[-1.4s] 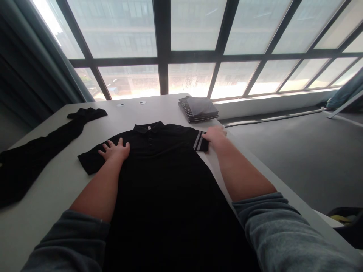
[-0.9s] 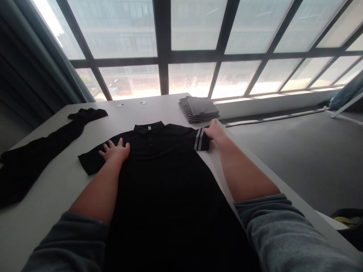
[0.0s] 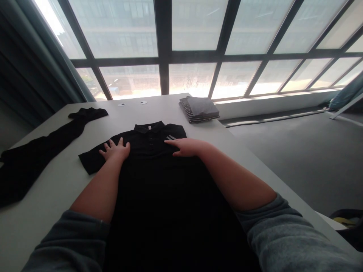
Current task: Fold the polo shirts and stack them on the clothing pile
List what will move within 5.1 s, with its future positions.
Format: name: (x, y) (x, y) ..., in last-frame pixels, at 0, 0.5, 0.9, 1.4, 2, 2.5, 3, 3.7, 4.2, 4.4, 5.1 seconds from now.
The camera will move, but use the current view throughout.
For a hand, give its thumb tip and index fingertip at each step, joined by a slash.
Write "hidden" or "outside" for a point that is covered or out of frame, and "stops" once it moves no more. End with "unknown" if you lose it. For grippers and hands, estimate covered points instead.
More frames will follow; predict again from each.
black polo shirt with striped sleeve: (165, 190) (164, 193) (164, 193) (164, 193) (162, 198) (166, 199) (165, 197) (165, 199) (165, 199) (165, 199) (152, 200)
right hand: (175, 153)/(165, 141) (186, 127)/(179, 117) (171, 150)/(171, 138) (171, 150)/(171, 137) (170, 150)/(170, 137) (169, 150)/(169, 137) (169, 150)/(169, 137) (166, 155)/(163, 143) (166, 155)/(164, 143) (166, 154)/(164, 144) (104, 156)/(107, 146)

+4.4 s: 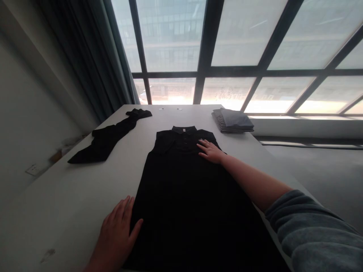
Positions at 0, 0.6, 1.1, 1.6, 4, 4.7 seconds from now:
black polo shirt with striped sleeve: (190, 193) (179, 189) (186, 190) (198, 189) (191, 180) (199, 182)
left hand: (138, 219)/(135, 200) (124, 244)/(125, 248) (135, 252)/(140, 249) (179, 253)/(182, 243) (168, 222)/(175, 209) (166, 226)/(175, 209)
right hand: (199, 154)/(197, 145) (151, 145)/(153, 138) (159, 134)/(163, 135) (177, 142)/(178, 138) (167, 131)/(170, 127) (174, 169)/(170, 158)

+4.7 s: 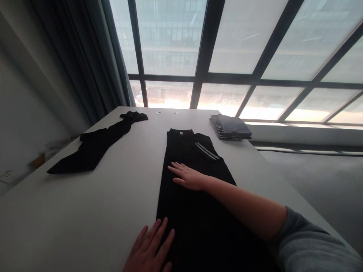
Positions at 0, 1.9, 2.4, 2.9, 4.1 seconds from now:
black polo shirt with striped sleeve: (199, 196) (193, 202) (184, 203) (184, 196) (181, 202)
left hand: (162, 253)/(174, 231) outside outside outside/(197, 258) (137, 246)/(165, 247)
right hand: (172, 181)/(167, 168) (203, 139)/(203, 138) (182, 142)/(184, 136) (183, 143)/(186, 136) outside/(203, 255)

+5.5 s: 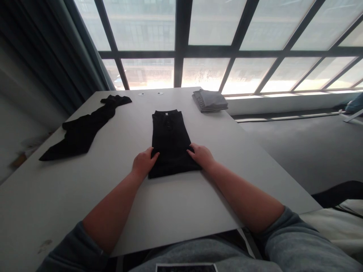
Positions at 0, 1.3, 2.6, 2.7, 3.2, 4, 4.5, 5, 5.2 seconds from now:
left hand: (158, 153)/(154, 151) (159, 161)/(156, 151) (167, 156)/(168, 153) (173, 157)/(173, 153) (177, 155)/(177, 152) (177, 154)/(173, 153) stops
right hand: (188, 151)/(190, 148) (195, 166)/(192, 157) (182, 152)/(178, 150) (185, 154)/(181, 152) (185, 153)/(183, 152) (189, 154)/(194, 153) (190, 152)/(189, 152) (191, 149)/(190, 150) (192, 150)/(191, 150)

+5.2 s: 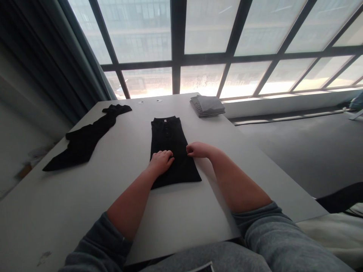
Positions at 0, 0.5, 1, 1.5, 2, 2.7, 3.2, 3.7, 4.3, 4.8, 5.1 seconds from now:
black polo shirt with striped sleeve: (172, 152) (171, 151) (171, 151) (171, 153) (175, 169) (179, 180) stops
left hand: (173, 158)/(172, 157) (173, 156)/(172, 149) (164, 187)/(168, 177) (153, 187)/(166, 180) (186, 206)/(184, 185) (157, 140)/(155, 135) (155, 127)/(148, 124) (159, 127)/(155, 120) (157, 142)/(160, 138) (155, 149)/(166, 142) (169, 144)/(168, 135)
right hand: (190, 155)/(189, 155) (176, 161)/(174, 150) (177, 183)/(173, 165) (199, 183)/(183, 172) (196, 201)/(186, 184) (181, 137)/(179, 133) (179, 124)/(177, 120) (178, 124)/(176, 119) (185, 138)/(180, 133) (193, 143)/(181, 141) (178, 140)/(175, 131)

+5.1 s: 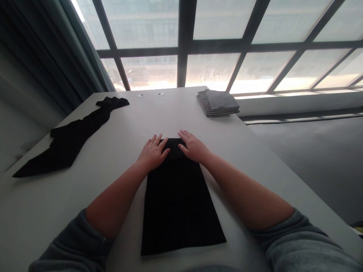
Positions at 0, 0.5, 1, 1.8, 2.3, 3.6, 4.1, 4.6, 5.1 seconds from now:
black polo shirt with striped sleeve: (179, 196) (178, 196) (178, 196) (178, 194) (178, 193) (179, 183) (174, 171) (176, 172) (176, 180)
left hand: (168, 150)/(167, 139) (164, 148)/(162, 140) (152, 143)/(154, 142) (155, 143)/(155, 137) (170, 175)/(177, 166) (144, 175)/(148, 173) (152, 155)/(149, 153) (174, 159)/(175, 150) (174, 162)/(171, 158)
right hand: (179, 146)/(177, 133) (175, 151)/(176, 139) (180, 145)/(182, 136) (183, 143)/(188, 133) (188, 175)/(181, 159) (211, 169)/(206, 170) (192, 152)/(194, 151) (180, 161)/(181, 151) (181, 160)/(181, 156)

